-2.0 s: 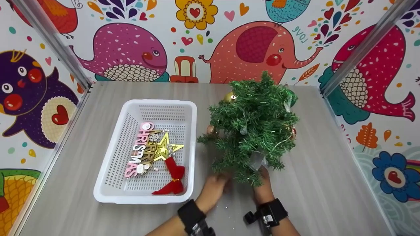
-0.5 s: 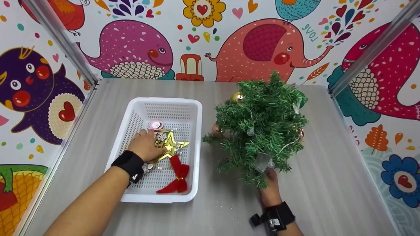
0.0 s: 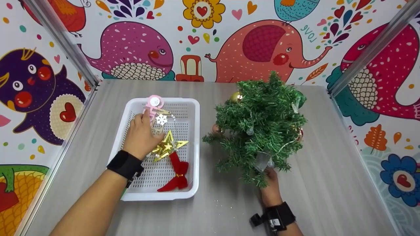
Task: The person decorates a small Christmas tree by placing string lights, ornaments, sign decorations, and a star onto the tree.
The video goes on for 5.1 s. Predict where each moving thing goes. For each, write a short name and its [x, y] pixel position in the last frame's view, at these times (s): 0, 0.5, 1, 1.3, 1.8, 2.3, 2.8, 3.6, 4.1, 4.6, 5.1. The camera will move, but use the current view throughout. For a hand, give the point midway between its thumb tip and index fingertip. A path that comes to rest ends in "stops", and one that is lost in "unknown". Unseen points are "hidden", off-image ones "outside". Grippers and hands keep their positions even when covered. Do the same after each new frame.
Merry Christmas sign: [155, 123] [163, 111] [204, 149] [199, 162] [238, 199] [251, 193] [263, 187] [258, 180] [257, 180] [256, 182] [254, 185]
left hand: [155, 125] [165, 115] [200, 156] [203, 167] [222, 180] [250, 207] [245, 178] [246, 142] [246, 140] unknown
right hand: [256, 169] [230, 209] [224, 176] [241, 192] [250, 199] [256, 207] [289, 183] [281, 143] [285, 145] [281, 146] [281, 153]

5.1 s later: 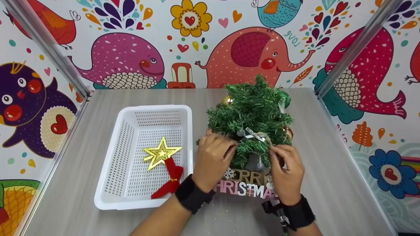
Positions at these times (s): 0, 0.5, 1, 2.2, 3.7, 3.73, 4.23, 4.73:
red velvet bow: [174, 180] [174, 180] [174, 180] [171, 181] [248, 164] [248, 164] [245, 153] [244, 155]
left hand: [236, 147] [232, 151] [187, 146] [167, 179] [241, 163] [240, 162] [234, 148] [234, 149]
right hand: [271, 153] [276, 155] [303, 169] [297, 178] [255, 171] [255, 169] [257, 157] [261, 161]

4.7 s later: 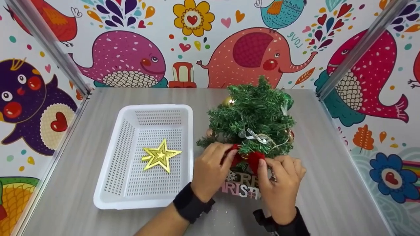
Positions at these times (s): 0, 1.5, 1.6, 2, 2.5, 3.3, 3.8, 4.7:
gold star tree topper: [161, 155] [165, 155] [166, 156] [165, 160] [161, 147] [243, 154] [271, 97] [263, 53]
left hand: [234, 150] [169, 160] [169, 162] [165, 156] [162, 155] [240, 163] [243, 111] [246, 72]

